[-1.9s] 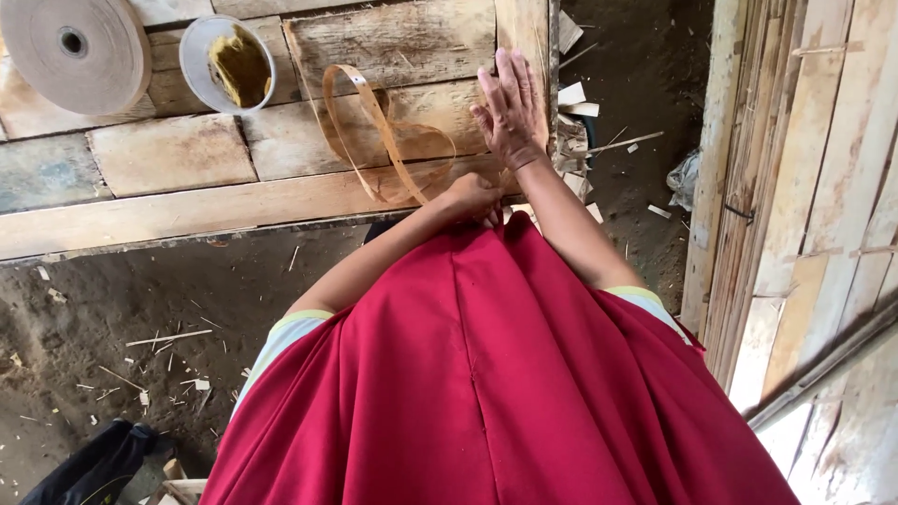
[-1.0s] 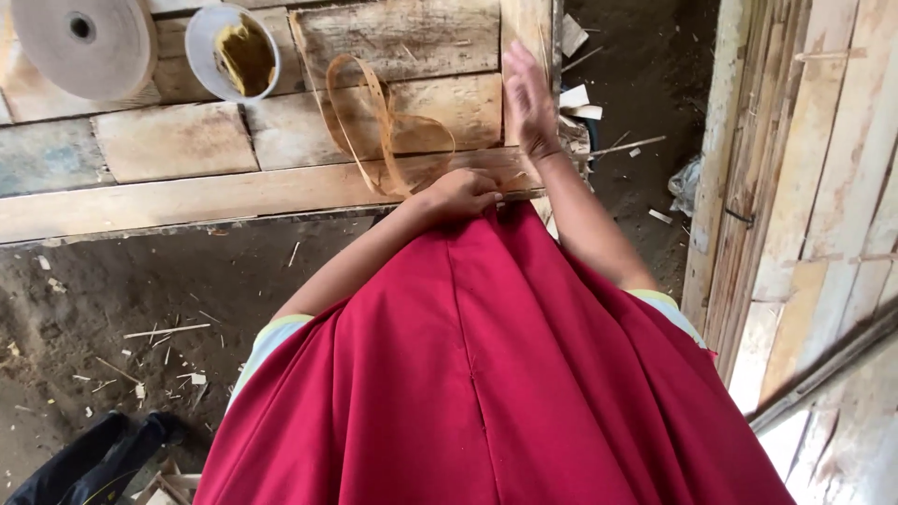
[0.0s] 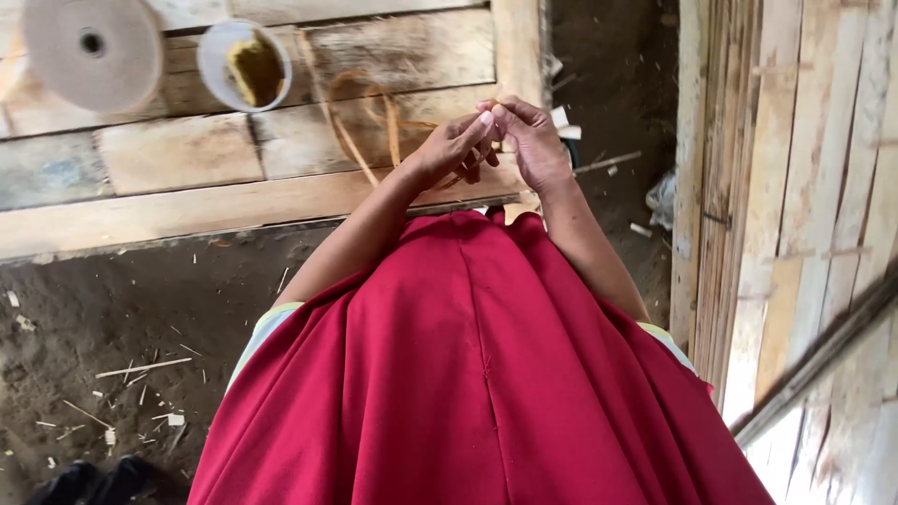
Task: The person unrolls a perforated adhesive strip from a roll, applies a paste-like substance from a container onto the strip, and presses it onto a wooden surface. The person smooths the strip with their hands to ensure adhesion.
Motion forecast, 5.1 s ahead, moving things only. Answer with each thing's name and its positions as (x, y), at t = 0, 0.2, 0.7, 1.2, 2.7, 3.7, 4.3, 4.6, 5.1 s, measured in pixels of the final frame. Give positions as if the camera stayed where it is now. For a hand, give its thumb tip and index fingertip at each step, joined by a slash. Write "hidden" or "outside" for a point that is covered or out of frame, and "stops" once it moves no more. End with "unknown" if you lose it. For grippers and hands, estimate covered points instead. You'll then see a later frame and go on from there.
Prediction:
perforated brown paper tape strip: (393, 129) (357, 116) (267, 83) (229, 143) (181, 50) (275, 26) (88, 53) outside (226, 148)
left hand: (491, 113)/(492, 143) (443, 129)/(456, 117) (237, 133)/(252, 138) (222, 95)/(226, 114) (130, 75)/(158, 100) (226, 77)/(221, 102) outside outside (183, 22)/(290, 29)
right hand: (490, 109)/(484, 104) (439, 86)/(436, 94) outside (233, 120)/(221, 69) outside (263, 118)/(224, 65) (259, 121)/(221, 67) (244, 57)/(175, 8) (219, 41)/(242, 59)

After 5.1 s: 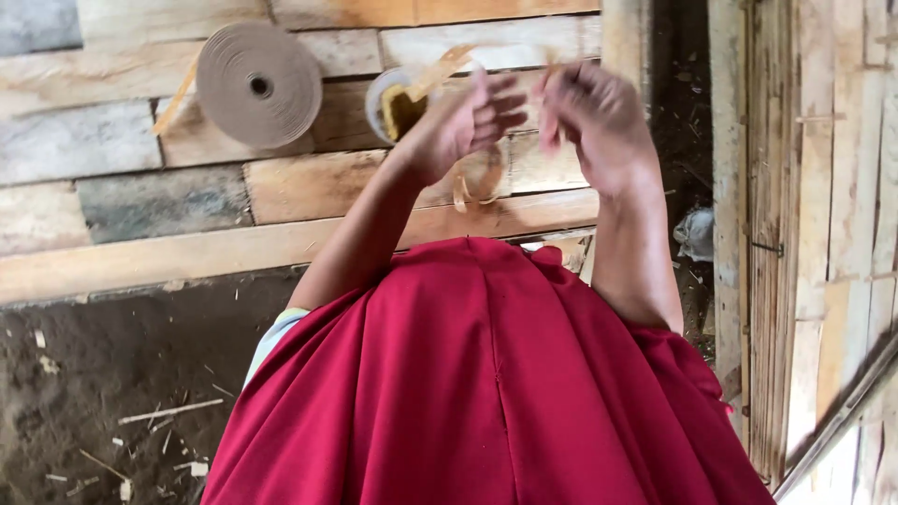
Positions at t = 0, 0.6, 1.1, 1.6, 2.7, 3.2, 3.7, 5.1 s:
perforated brown paper tape strip: (477, 175) (608, 204) (723, 157) (663, 22) (605, 22) stops
left hand: (477, 73)/(516, 80) outside outside outside outside outside outside outside
right hand: (551, 88)/(540, 102) (772, 138)/(778, 113) (707, 93)/(712, 94) (673, 39)/(647, 26) outside outside outside outside

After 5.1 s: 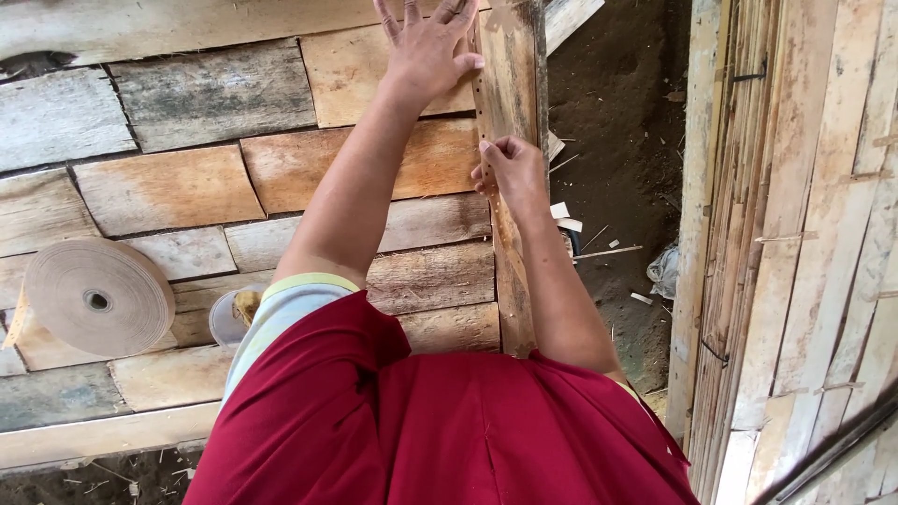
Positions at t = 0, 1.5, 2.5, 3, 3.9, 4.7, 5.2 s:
perforated brown paper tape strip: (495, 210) (506, 236) (498, 243) (498, 267) (513, 305) (508, 342) (506, 335)
left hand: (485, 59)/outside (478, 136)/(497, 86) (502, 163)/(495, 89) (494, 161)/(499, 124) (508, 223)/(509, 184) (509, 228)/(505, 183) (508, 235)/(515, 193)
right hand: (481, 144)/(480, 153) (488, 178)/(484, 185) (487, 231)/(490, 227) (496, 271)/(496, 273) (498, 265)/(494, 269) (504, 319)/(500, 322) (500, 313)/(498, 319)

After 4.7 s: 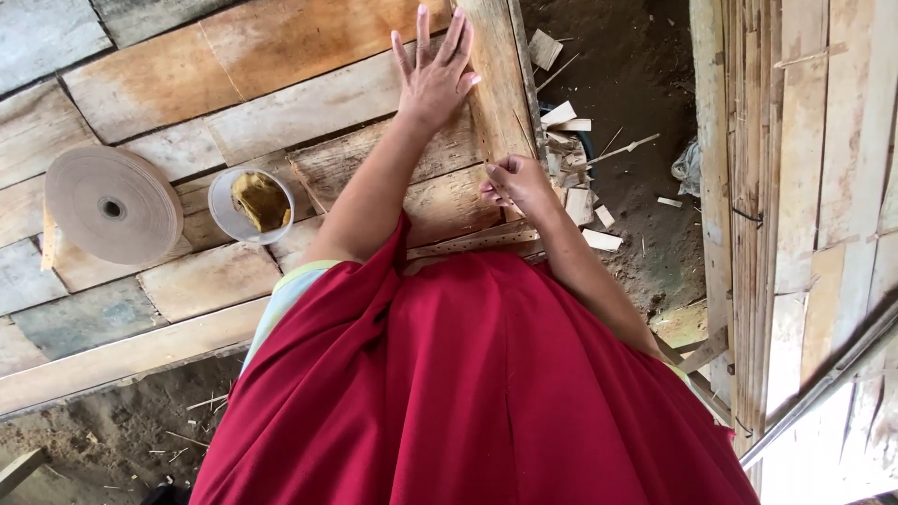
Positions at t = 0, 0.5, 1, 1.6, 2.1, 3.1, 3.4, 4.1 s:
perforated brown paper tape strip: (498, 196) (493, 190) (496, 202) (497, 212) (498, 210) (499, 221) (500, 224) (506, 208)
left hand: (481, 74)/(467, 21) (481, 83)/(476, 24) (489, 142)/(489, 103) (488, 143)/(488, 102) (491, 144)/(489, 103) (507, 191)/(498, 152) (507, 192)/(496, 150) (517, 203)/(495, 150)
right hand: (487, 167)/(486, 174) (487, 170)/(486, 177) (490, 184)/(491, 183) (504, 223)/(508, 235) (502, 223)/(501, 234) (504, 221)/(503, 227) (504, 223)/(501, 227) (499, 240)/(529, 236)

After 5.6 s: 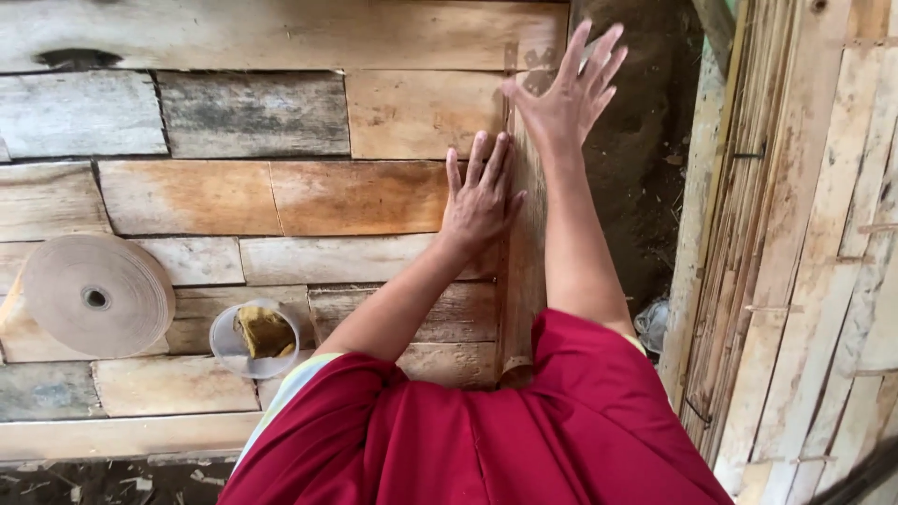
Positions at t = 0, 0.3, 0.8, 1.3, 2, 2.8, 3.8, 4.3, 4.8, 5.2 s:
left hand: (525, 193)/(511, 145) (527, 194)/(513, 143) (497, 196)/(510, 139) (482, 194)/(508, 141) (495, 192)/(522, 165) (516, 257)/(521, 216) (509, 320)/(517, 282) (503, 318)/(519, 283) (450, 371)/(465, 342) (358, 367)/(352, 340)
right hand: (502, 82)/(592, 19) (507, 46)/outside (503, 107)/(584, 36) (500, 170)/(571, 106) (503, 221)/(567, 170) (501, 259)/(565, 215) (493, 319)/(549, 282) (504, 378)/(542, 314) (486, 394)/(494, 379) (369, 419)/(355, 403)

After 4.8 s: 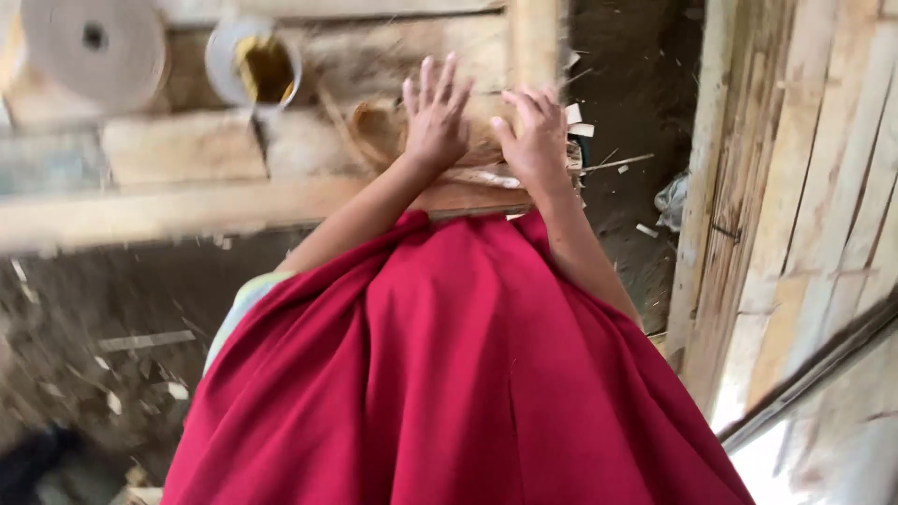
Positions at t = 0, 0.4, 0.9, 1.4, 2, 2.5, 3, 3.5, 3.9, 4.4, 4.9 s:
perforated brown paper tape strip: (477, 177) (477, 177) (477, 177) (477, 177) (517, 169) (503, 159) (502, 160) (501, 168) (501, 174) stops
left hand: (459, 125)/(472, 80) (362, 108)/(351, 49) (243, 76)/(233, 43) (232, 54)/(193, 21) (499, 212)/(524, 173) (484, 168)/(502, 164) (497, 156)/(517, 125) (495, 156)/(516, 128) (504, 154)/(516, 128) (510, 147)/(517, 126) (513, 159)/(519, 118)
right hand: (497, 121)/(505, 95) (373, 121)/(357, 93) (279, 131)/(254, 67) (276, 113)/(261, 74) (547, 141)/(541, 136) (515, 156)/(514, 161) (508, 164)/(509, 164) (505, 177)/(504, 185) stops

